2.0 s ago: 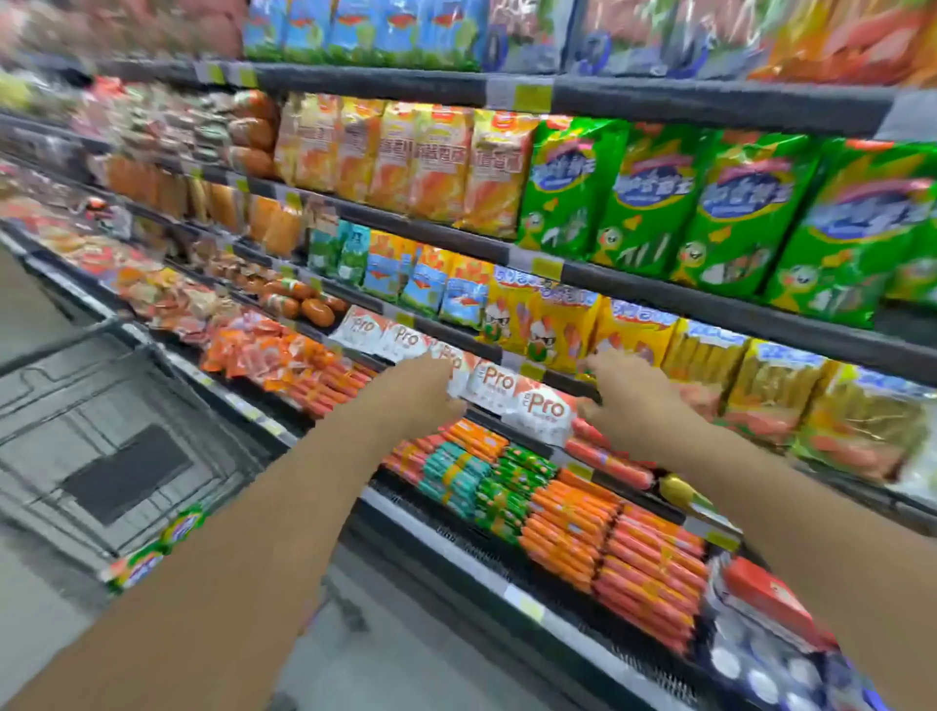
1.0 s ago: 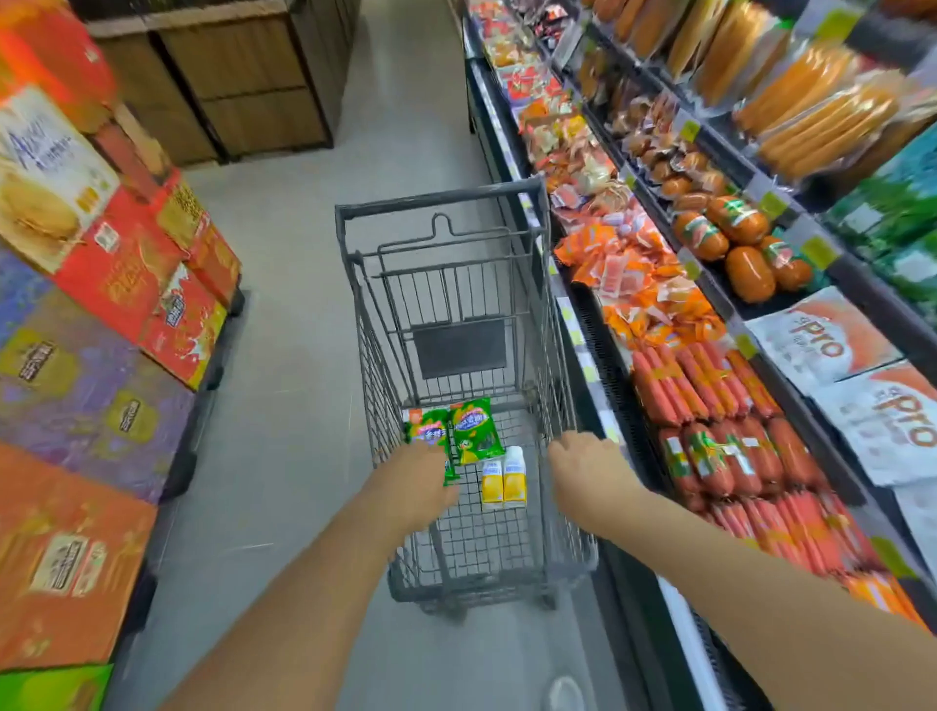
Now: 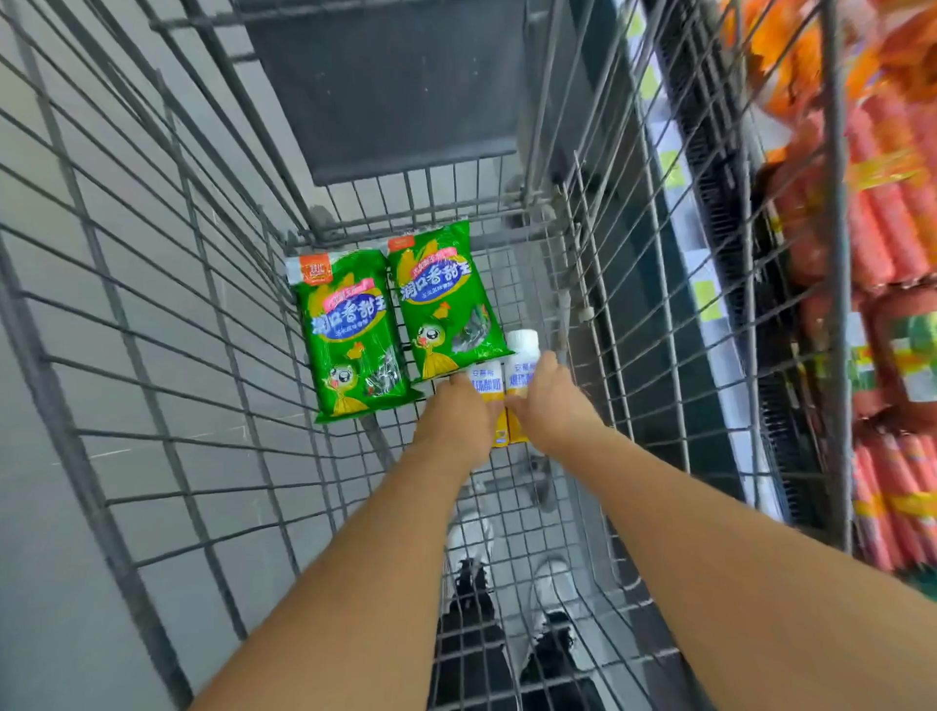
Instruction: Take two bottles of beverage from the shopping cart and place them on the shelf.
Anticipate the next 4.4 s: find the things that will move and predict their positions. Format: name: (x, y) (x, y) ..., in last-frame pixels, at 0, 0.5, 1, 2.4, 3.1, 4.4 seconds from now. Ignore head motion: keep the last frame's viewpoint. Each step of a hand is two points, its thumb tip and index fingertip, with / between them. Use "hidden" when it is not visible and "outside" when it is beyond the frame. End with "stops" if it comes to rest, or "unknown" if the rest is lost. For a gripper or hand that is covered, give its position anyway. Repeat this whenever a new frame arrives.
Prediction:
white and yellow yogurt bottle: (490, 402) (489, 436) (495, 519) hidden hidden hidden
white and yellow yogurt bottle: (521, 384) (541, 401) (671, 496) hidden hidden hidden
left hand: (498, 396)/(461, 388) (510, 429)/(480, 443) (597, 556)/(473, 514) unknown
right hand: (506, 396)/(543, 365) (509, 417)/(559, 382) (636, 547)/(704, 441) unknown

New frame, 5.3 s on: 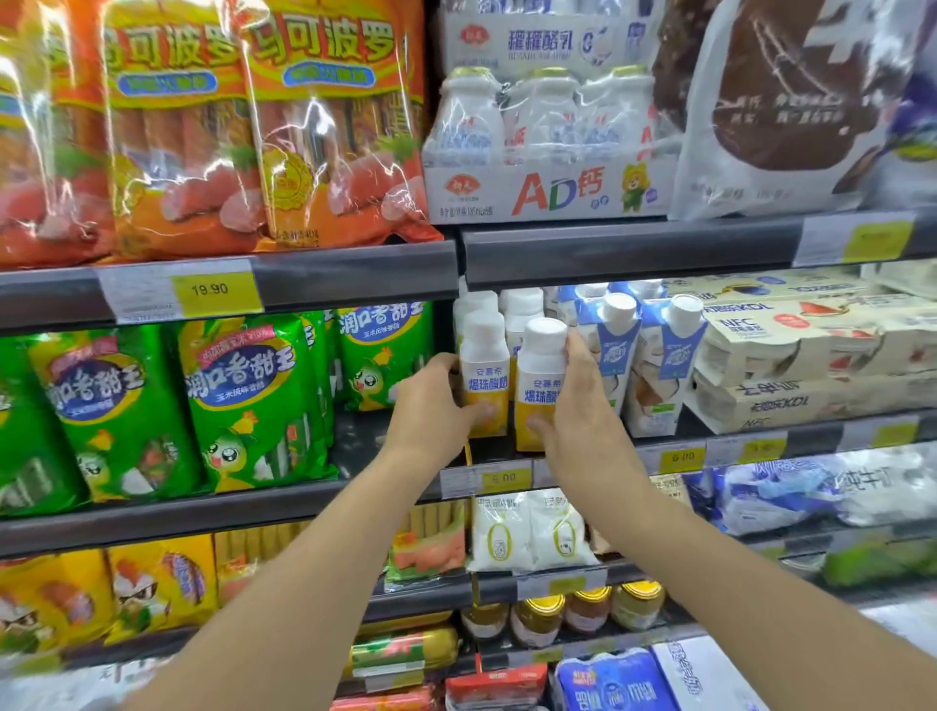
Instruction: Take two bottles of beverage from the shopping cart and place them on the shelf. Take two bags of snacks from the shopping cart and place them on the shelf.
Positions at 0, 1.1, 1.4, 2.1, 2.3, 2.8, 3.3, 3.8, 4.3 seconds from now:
left hand: (494, 407)/(471, 370) (373, 537)/(351, 493) outside unknown
right hand: (546, 389)/(560, 326) (515, 522)/(520, 493) outside/(294, 651) outside outside unknown

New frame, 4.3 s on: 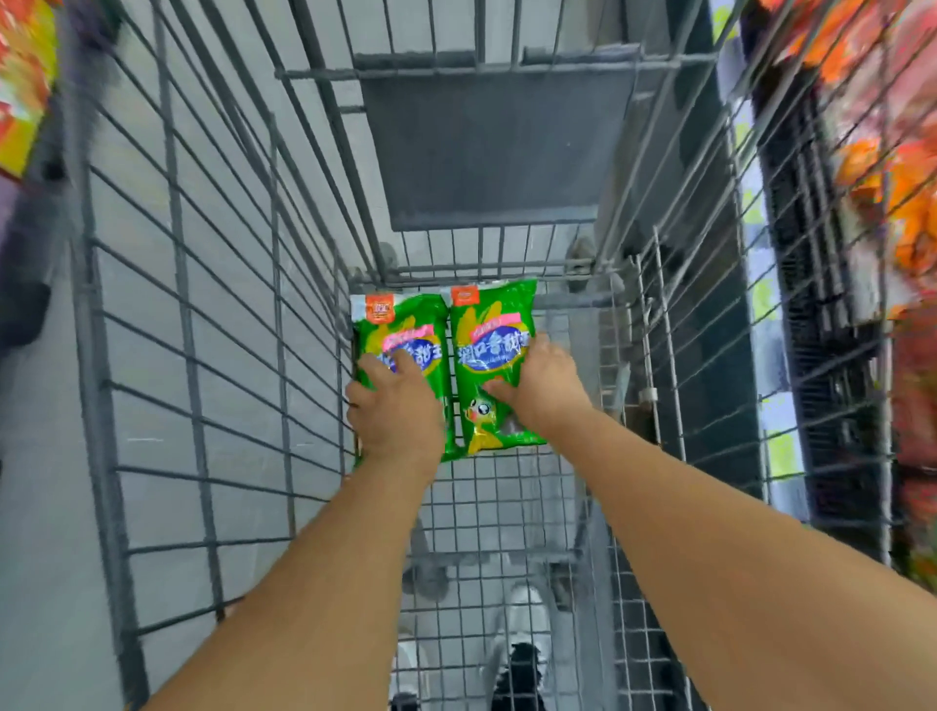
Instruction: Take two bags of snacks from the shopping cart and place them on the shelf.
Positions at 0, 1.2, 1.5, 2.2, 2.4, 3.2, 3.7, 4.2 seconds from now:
green sausage snack bag: (403, 374) (422, 509) hidden hidden hidden hidden hidden hidden
green sausage snack bag: (495, 367) (646, 526) hidden hidden hidden hidden hidden hidden
left hand: (428, 407)/(389, 351) (462, 536)/(425, 483) unknown
right hand: (484, 384)/(532, 353) (596, 552)/(689, 492) unknown

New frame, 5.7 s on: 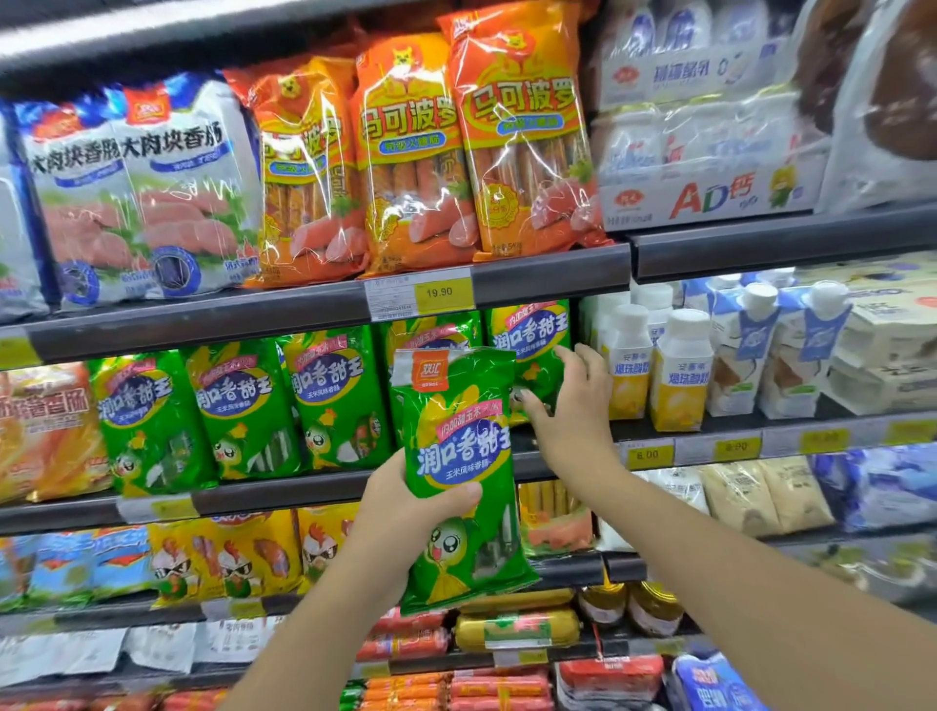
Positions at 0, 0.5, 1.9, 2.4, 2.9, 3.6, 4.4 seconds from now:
white and yellow yogurt bottle: (627, 362) (627, 362) (627, 362) (627, 362) (659, 355) (643, 359) (635, 368)
green sausage snack bag: (461, 476) (533, 390) (529, 372) stops
left hand: (485, 493)/(459, 458) (553, 389)/(518, 376) (503, 465)/(510, 464) (547, 440)/(544, 421) (661, 376)/(623, 323) (641, 376)/(609, 342) (639, 397)/(614, 370)
right hand: (526, 385)/(561, 346) (538, 372)/(546, 365) (533, 436)/(578, 360) (632, 432)/(662, 378) (680, 380)/(713, 304) (680, 376)/(688, 336) (668, 397)/(683, 360)

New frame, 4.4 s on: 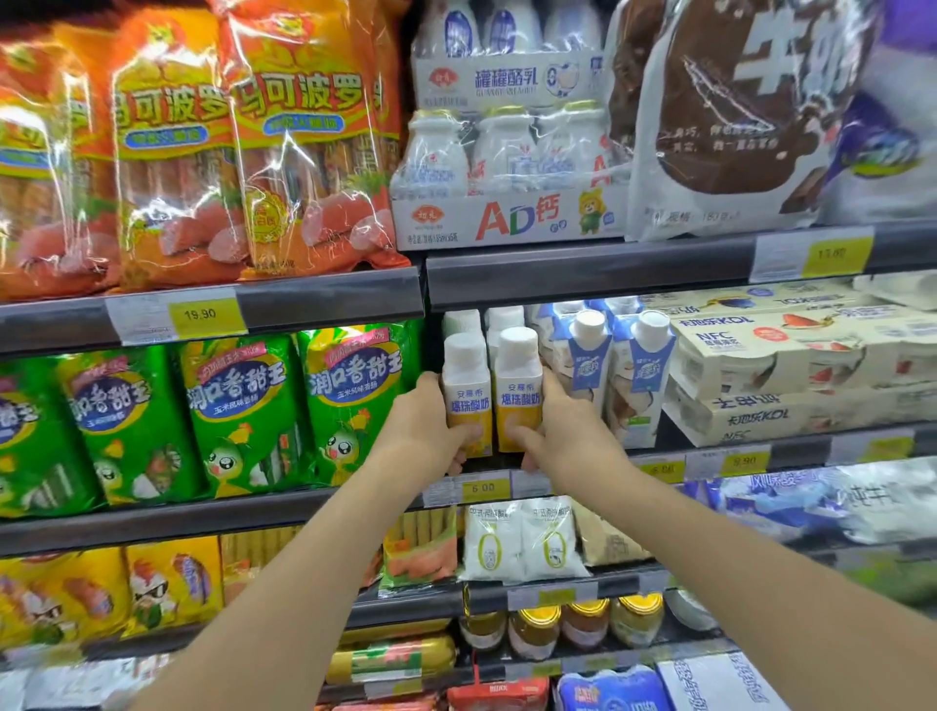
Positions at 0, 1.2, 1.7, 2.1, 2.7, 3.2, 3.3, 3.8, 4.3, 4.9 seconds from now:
left hand: (474, 426)/(453, 396) (476, 416)/(456, 399) (603, 424)/(546, 364) (602, 422)/(554, 372) (598, 410)/(561, 391) (603, 406)/(562, 400) (604, 407)/(562, 398) (607, 409)/(564, 405) stops
right hand: (507, 426)/(529, 385) (619, 430)/(649, 417) (619, 431)/(643, 439) (615, 424)/(640, 436) (618, 426)/(641, 439) (614, 422)/(641, 436) (614, 423)/(641, 436) (605, 420)/(644, 423) (615, 426)/(652, 430) (616, 431)/(649, 441)

